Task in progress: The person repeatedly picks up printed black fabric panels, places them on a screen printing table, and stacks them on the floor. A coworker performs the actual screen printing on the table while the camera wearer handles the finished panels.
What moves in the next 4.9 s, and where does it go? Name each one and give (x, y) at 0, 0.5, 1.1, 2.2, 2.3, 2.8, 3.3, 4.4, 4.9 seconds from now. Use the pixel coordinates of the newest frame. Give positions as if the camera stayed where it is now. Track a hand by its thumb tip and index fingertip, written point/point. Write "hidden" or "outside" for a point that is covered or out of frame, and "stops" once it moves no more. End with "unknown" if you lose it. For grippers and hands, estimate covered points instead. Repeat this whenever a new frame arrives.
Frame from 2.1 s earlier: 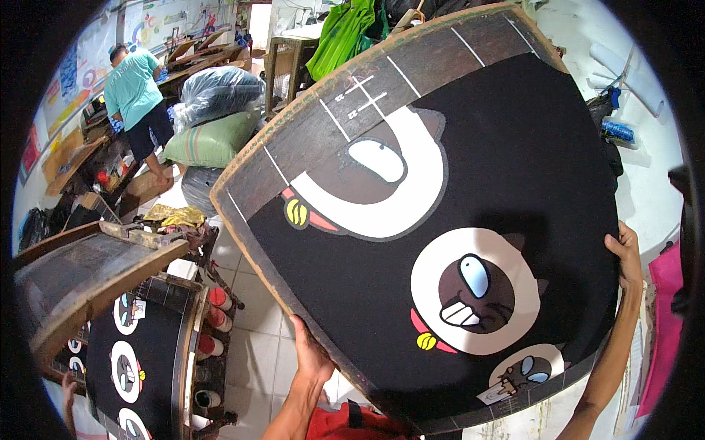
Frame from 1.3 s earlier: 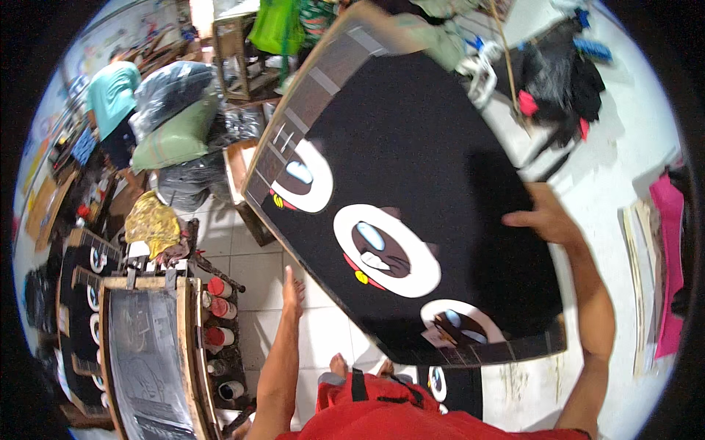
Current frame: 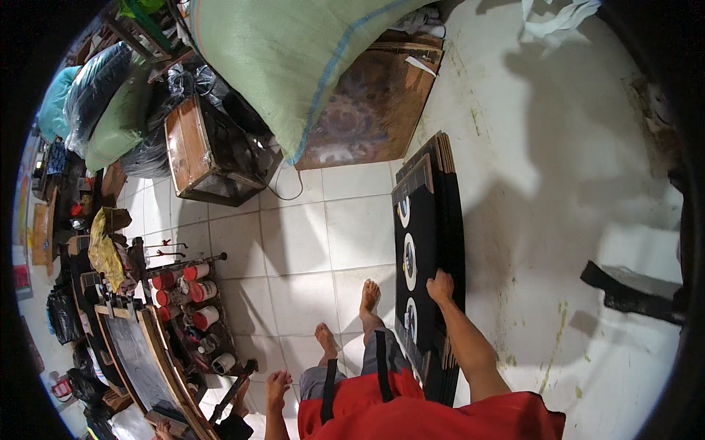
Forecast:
board with black cat-print fabric: (419, 262) (421, 236) stops
right hand: (430, 280)/(438, 272) (432, 252)/(439, 246) (432, 255)/(439, 250) (387, 383)/(397, 378) (385, 396)/(394, 392) (401, 373)/(407, 368) (407, 372)/(412, 372) (362, 349)/(364, 349) (371, 353)/(375, 354)

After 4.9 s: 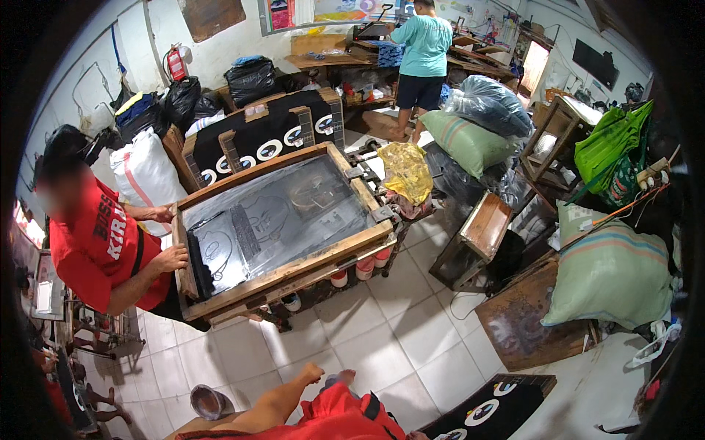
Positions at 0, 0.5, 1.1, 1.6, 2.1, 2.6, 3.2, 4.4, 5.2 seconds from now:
board with black cat-print fabric: hidden hidden hidden (274, 258) (260, 221) (266, 280) (429, 378) (568, 383) (582, 386)
left hand: (325, 372)/(321, 377) (325, 371)/(323, 373) (328, 368)/(325, 371) (285, 271)/(287, 268) (273, 263)/(275, 265) (267, 367)/(260, 371) outside (426, 334)/(452, 354) (441, 313)/(463, 340)
right hand: (409, 435)/(409, 439) (410, 426)/(410, 426) (402, 437)/(400, 439) (420, 431)/(420, 430) (421, 407)/(423, 405) (461, 364)/(457, 364) outside/(531, 439) unknown

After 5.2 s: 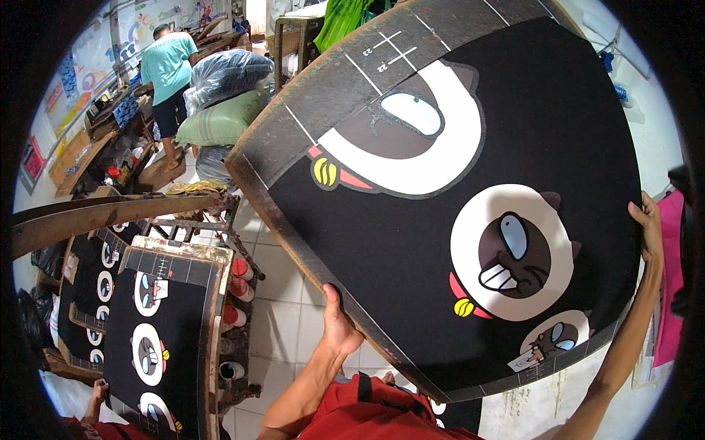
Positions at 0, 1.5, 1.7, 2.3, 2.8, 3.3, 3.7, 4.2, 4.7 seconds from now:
board with black cat-print fabric: (501, 220) (506, 227) (507, 228) (484, 247) (439, 349) (458, 391) (460, 396) (463, 393) (465, 391)
left hand: (325, 285)/(365, 275) (326, 288)/(362, 276) (325, 288)/(361, 275) (343, 277)/(350, 286) (294, 410)/(291, 414) (360, 380)/(357, 386) (344, 409)/(339, 412) (351, 405)/(345, 406) (345, 409)/(340, 411)
right hand: (627, 200)/(624, 191) (634, 222)/(631, 206) (635, 225)/(632, 207) (601, 264)/(599, 241) (455, 368)/(457, 361) (463, 411)/(464, 409) (466, 416)/(468, 414) (470, 412)/(472, 411) (473, 412)/(476, 410)

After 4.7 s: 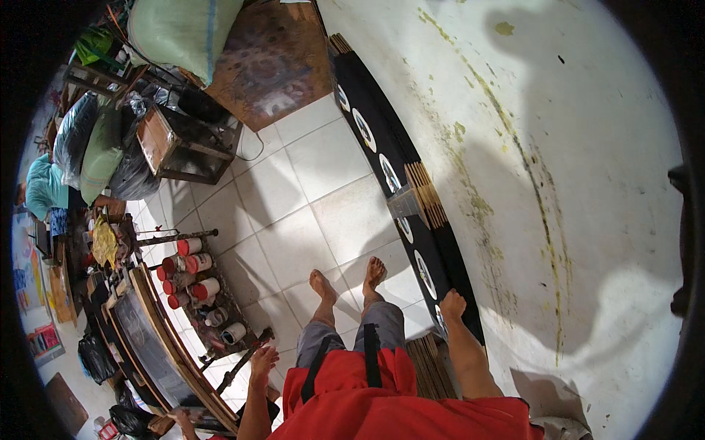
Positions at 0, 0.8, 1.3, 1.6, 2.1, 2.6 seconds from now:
left hand: (272, 347)/(274, 349) (275, 345)/(278, 346) (279, 349)/(281, 350) (280, 342)/(283, 343) (286, 344)/(290, 343) (290, 337)/(297, 337)
right hand: (448, 299)/(452, 297) (445, 303)/(452, 299) (448, 301)/(453, 298) (447, 303)/(456, 296) (439, 287)/(447, 279) (371, 238)/(376, 232)

